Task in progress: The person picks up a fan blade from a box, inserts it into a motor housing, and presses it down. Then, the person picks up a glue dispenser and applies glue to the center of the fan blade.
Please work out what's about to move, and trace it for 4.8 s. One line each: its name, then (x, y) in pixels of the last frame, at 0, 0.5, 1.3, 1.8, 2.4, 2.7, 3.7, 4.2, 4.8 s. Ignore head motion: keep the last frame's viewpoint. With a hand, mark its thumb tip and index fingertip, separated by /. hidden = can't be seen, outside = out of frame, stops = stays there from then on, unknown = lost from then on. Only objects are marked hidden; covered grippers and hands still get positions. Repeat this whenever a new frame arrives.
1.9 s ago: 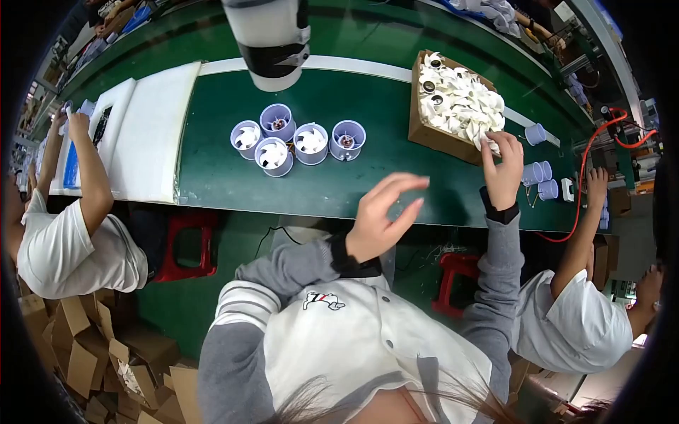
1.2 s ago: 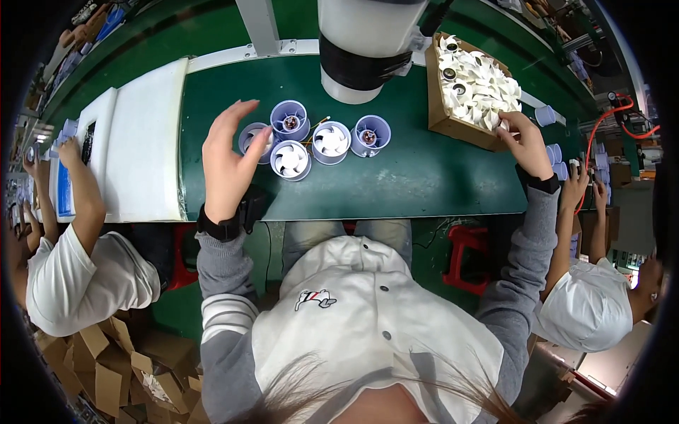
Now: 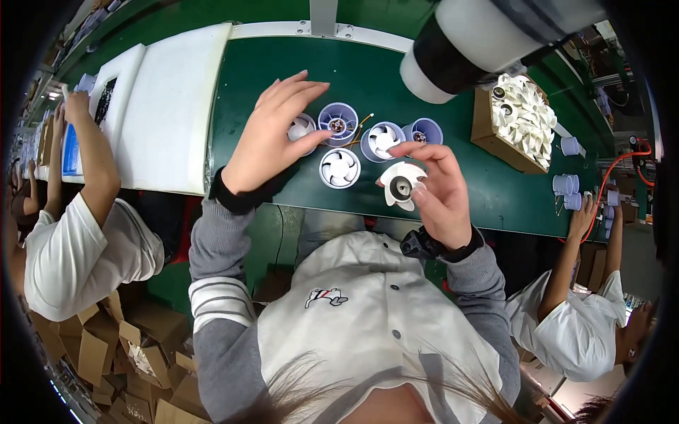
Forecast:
lavender motor housing: (337, 123) (337, 123) (337, 123) (323, 128) (322, 127) (319, 120) stops
white fan blade: (403, 187) (377, 200) (354, 153) (324, 127) (320, 125) (320, 118) stops
white fan blade: hidden hidden hidden hidden hidden hidden (532, 142) (534, 143) (554, 211)
left hand: (325, 143)/(329, 97) (383, 244)/(367, 163) (328, 128)/(329, 81) (317, 146)/(326, 95) (320, 141)/(327, 100) (333, 173)/(328, 127) (401, 155)/(403, 112) (414, 150)/(413, 111) (410, 153)/(412, 114)
right hand: (415, 186)/(410, 148) (410, 205)/(383, 175) (369, 169)/(363, 141) (332, 131)/(328, 117) (333, 134)/(330, 123) (503, 159)/(502, 151) (528, 145)/(533, 137) (526, 139)/(532, 133) (551, 225)/(553, 193)

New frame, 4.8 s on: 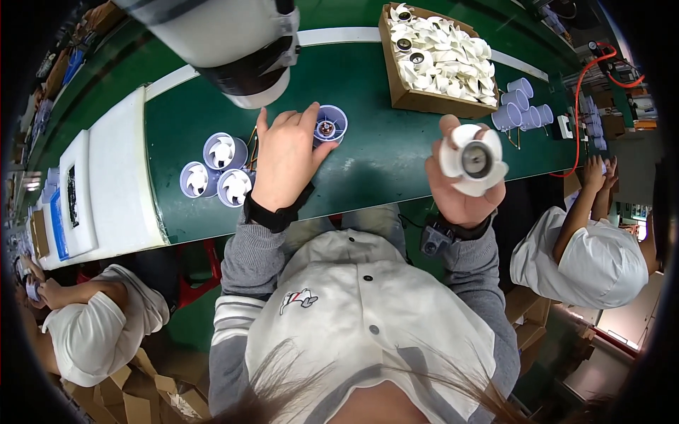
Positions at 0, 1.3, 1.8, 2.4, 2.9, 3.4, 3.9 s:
lavender motor housing: (197, 180) (197, 180) (191, 178) (147, 163) stops
lavender motor housing: (224, 153) (224, 153) (207, 144) (174, 115) stops
lavender motor housing: (237, 188) (237, 188) (234, 191) (170, 182) stops
lavender motor housing: hidden hidden (245, 152) (168, 142) stops
lavender motor housing: (329, 125) (337, 127) (276, 158) (196, 150) stops
white fan blade: (221, 152) (221, 152) (205, 145) (168, 114) stops
white fan blade: (473, 160) (333, 125) (273, 160) (190, 148) stops
bunch of lavender motor housings: (520, 108) (520, 108) (520, 108) (520, 108) (528, 110) (515, 119) (472, 155)
left hand: (330, 145)/(316, 106) (336, 154)/(325, 120) (264, 194)/(217, 153) (244, 224)/(235, 214) (528, 146)/(541, 117) (517, 123)/(515, 106) (463, 167)/(465, 143)
right hand: (489, 175)/(478, 134) (339, 154)/(329, 125) (278, 186)/(254, 127) (351, 199)/(344, 165) (535, 115)/(550, 110) (520, 128)/(525, 116) (479, 168)/(485, 162)

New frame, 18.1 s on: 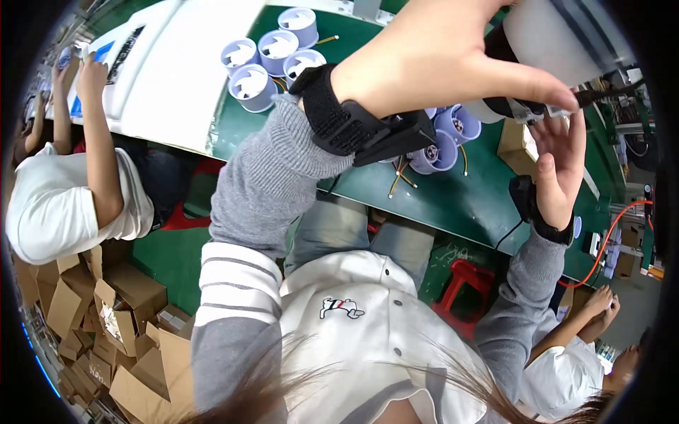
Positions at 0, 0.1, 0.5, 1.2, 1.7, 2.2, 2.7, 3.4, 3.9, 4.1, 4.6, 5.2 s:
lavender motor housing: hidden (379, 145) (379, 145) (366, 136) (366, 136) (370, 138) (369, 150) (370, 153) (324, 109) stops
white fan blade: hidden hidden hidden (546, 135) (518, 183) (480, 193) (460, 195) (369, 152) (323, 107) stops
white fan blade: hidden hidden hidden hidden hidden hidden hidden hidden hidden (542, 132) (517, 202) (488, 219)
right hand: (543, 159)/(570, 93) (549, 149)/(564, 101) (542, 138)/(544, 131) (540, 138)/(546, 128) (524, 192)/(530, 176) (488, 202)/(488, 187) (469, 208)/(469, 186) (372, 160)/(378, 149) (549, 141)/(555, 133) (536, 133)/(542, 117) (533, 204)/(538, 176) (503, 243)/(513, 191)

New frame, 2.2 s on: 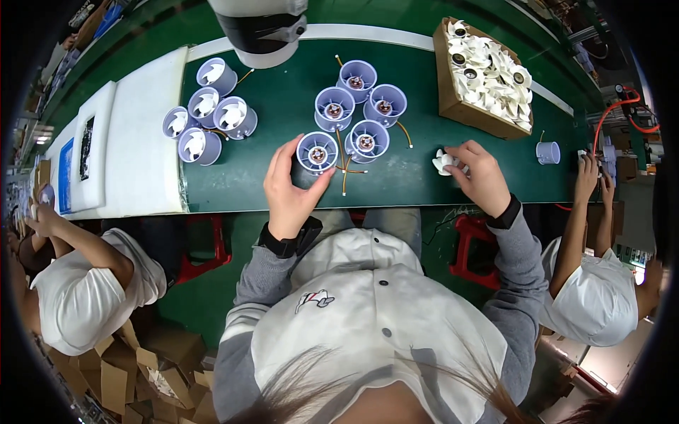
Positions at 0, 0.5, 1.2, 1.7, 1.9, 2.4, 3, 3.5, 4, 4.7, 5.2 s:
lavender motor housing: (317, 153) (321, 163) (324, 165) (271, 142) (270, 145) (270, 145) (270, 145) (270, 145) (270, 145) hidden hidden
white fan blade: (445, 162) (415, 173) (321, 165) (270, 141) (268, 144) (268, 144) (268, 144) (268, 144) (268, 144) hidden hidden
lavender motor housing: (367, 141) (367, 141) (367, 141) (367, 141) (367, 141) (367, 141) (367, 141) (367, 141) (378, 142) (379, 148) (315, 144)
white fan blade: hidden hidden hidden hidden (489, 80) (466, 161) (435, 188) (402, 167) (382, 141) (382, 147) (313, 142)
left hand: (329, 169)/(302, 140) (333, 177)/(306, 149) (334, 181)/(312, 149) (290, 157)/(251, 133) (321, 173)/(293, 153) (427, 202)/(417, 146) (441, 222)/(427, 159) (403, 192)/(384, 144) (385, 160)/(361, 125) (385, 164)/(363, 133) (330, 160)/(295, 131)
right hand: (458, 167)/(452, 153) (431, 182)/(421, 162) (327, 170)/(328, 159) (496, 86)/(500, 75) (483, 82)/(484, 65) (484, 156)/(478, 128) (458, 206)/(452, 154) (417, 175)/(415, 152) (392, 148)/(384, 133) (399, 133)/(396, 125) (532, 82)/(535, 71)

